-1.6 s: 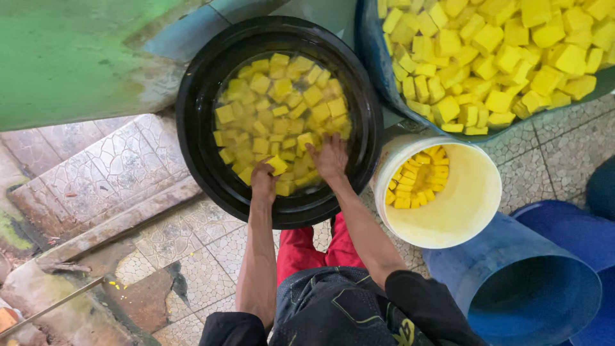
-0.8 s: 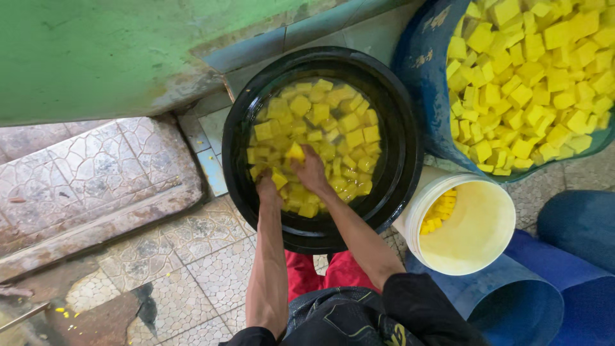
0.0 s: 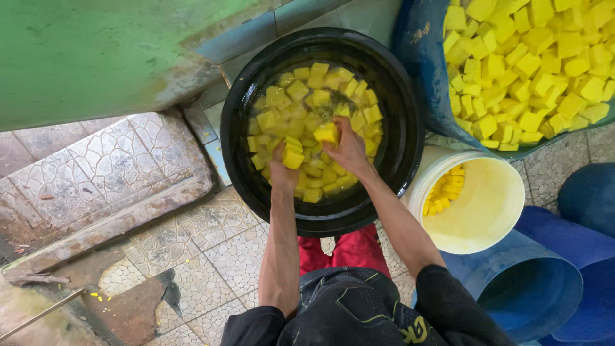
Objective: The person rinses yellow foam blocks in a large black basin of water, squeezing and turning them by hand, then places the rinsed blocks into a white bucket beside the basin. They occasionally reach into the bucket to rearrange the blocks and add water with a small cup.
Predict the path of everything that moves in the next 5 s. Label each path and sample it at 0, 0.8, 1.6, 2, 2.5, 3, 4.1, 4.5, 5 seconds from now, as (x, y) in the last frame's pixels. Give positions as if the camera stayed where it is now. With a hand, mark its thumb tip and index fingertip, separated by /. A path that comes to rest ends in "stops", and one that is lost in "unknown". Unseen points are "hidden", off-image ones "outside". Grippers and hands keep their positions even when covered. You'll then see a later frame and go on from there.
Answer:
stack of yellow blocks: (292, 154) (426, 186) (438, 179) (449, 191) hidden hidden hidden hidden hidden
left hand: (280, 134)/(288, 125) (428, 161)/(426, 150) (300, 178)/(302, 168) (282, 172)/(284, 169) (304, 132)/(304, 125) (449, 210)/(446, 202) outside outside outside
right hand: (321, 139)/(331, 117) (432, 180)/(433, 162) (433, 183)/(445, 162) (443, 201)/(446, 194) (405, 304)/(404, 303) (428, 311)/(424, 307) outside outside (599, 197)/(592, 200)

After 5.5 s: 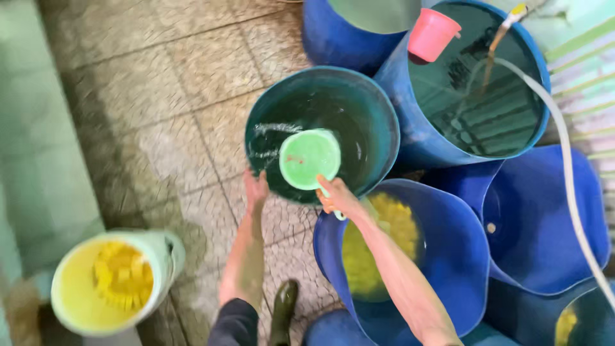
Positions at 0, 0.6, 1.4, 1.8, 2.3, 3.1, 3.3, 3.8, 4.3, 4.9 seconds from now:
light green plastic water scoop: (309, 161) outside outside outside outside outside stops
left hand: (263, 167)/(255, 162) outside outside outside outside outside outside outside outside outside
right hand: (319, 176)/(322, 196) outside outside outside outside outside outside outside outside outside

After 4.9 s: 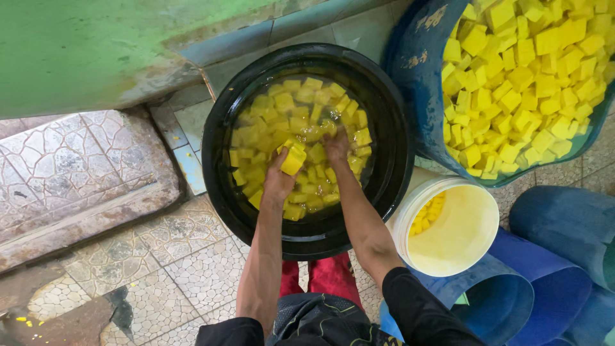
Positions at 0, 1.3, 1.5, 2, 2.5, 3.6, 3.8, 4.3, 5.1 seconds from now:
stack of yellow blocks: (292, 158) (351, 200) (438, 223) (403, 216) hidden hidden hidden hidden hidden
stack of yellow blocks: hidden hidden hidden hidden hidden (275, 166) (268, 169) (261, 169) (276, 176)
left hand: (285, 140)/(289, 132) (322, 177)/(356, 173) (408, 201)/(411, 190) (293, 193)/(292, 189) (316, 178)/(318, 163) (265, 146)/(265, 142) (252, 146)/(262, 140) (247, 149)/(254, 140) (240, 166)/(264, 152)
right hand: (323, 132)/(335, 119) (347, 234)/(362, 189) (463, 226)/(440, 202) (393, 221)/(409, 218) (348, 169)/(354, 158) (292, 143)/(300, 128) (266, 140)/(271, 122) (260, 129)/(258, 110) (293, 169)/(298, 152)

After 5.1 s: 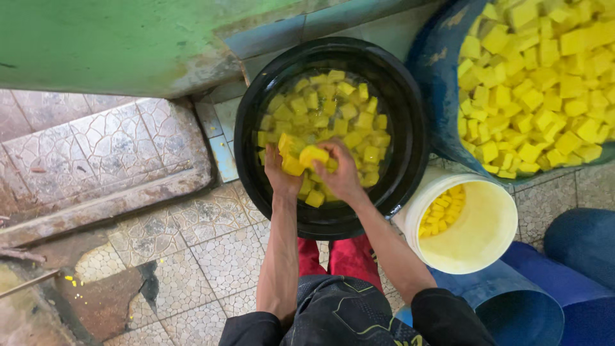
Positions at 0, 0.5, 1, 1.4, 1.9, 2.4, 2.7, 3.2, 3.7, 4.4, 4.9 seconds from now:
stack of yellow blocks: (296, 157) (452, 206) (435, 223) hidden hidden hidden hidden hidden hidden hidden hidden
stack of yellow blocks: hidden hidden hidden hidden hidden (322, 162) (334, 168) (346, 171) (377, 183) (425, 203) hidden
left hand: (265, 145)/(287, 135) (410, 188)/(418, 184) (318, 182)/(324, 178) (314, 168)/(308, 165) (347, 158)/(326, 146) (327, 156)/(325, 141) (315, 152)/(328, 143) (332, 160)/(343, 154) (345, 170)/(371, 164) (400, 190)/(400, 176) (321, 177)/(312, 170)
right hand: (311, 150)/(317, 135) (465, 211)/(448, 185) (427, 237)/(445, 220) (406, 194)/(411, 190) (351, 165)/(352, 156) (355, 159)/(361, 147) (383, 170)/(382, 162) (396, 189)/(387, 179) (374, 208)/(393, 190) (419, 198)/(439, 185) (441, 187)/(448, 180)

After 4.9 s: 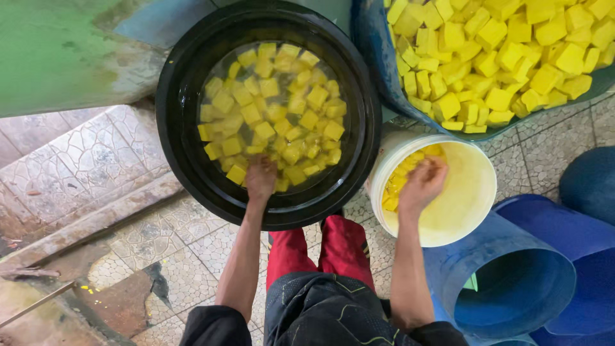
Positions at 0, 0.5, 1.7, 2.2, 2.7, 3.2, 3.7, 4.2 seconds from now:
stack of yellow blocks: hidden hidden (234, 155) (237, 147) (243, 153) (255, 147) (387, 188) (409, 150)
left hand: (277, 160)/(268, 154) (293, 164)/(284, 138) (210, 138)/(218, 127) (220, 135)/(229, 126) (225, 138)/(239, 129) (227, 145)/(248, 132) (381, 176)/(388, 145) (340, 183)/(341, 164)
right hand: (405, 151)/(411, 142) (294, 137)/(292, 117) (215, 129)/(218, 112) (230, 104)/(230, 91) (245, 107)/(258, 84) (261, 158)/(259, 140) (391, 172)/(407, 153) (408, 146)/(443, 136)

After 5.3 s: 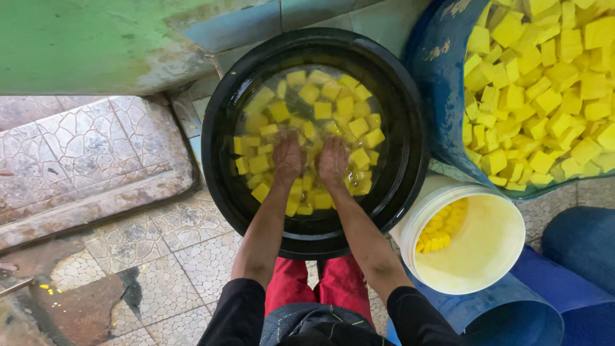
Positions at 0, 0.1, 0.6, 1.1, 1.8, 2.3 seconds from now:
stack of yellow blocks: hidden hidden (289, 169) (273, 172) (259, 160) (264, 162)
left hand: (310, 141)/(303, 119) (308, 139)/(294, 119) (284, 145)/(289, 146) (260, 146)/(272, 141) (242, 141)/(251, 133) (243, 145)/(255, 134)
right hand: (317, 148)/(328, 125) (313, 144)/(327, 130) (300, 145)/(312, 127) (273, 145)/(274, 124) (275, 96)/(281, 90) (299, 108)/(298, 95)

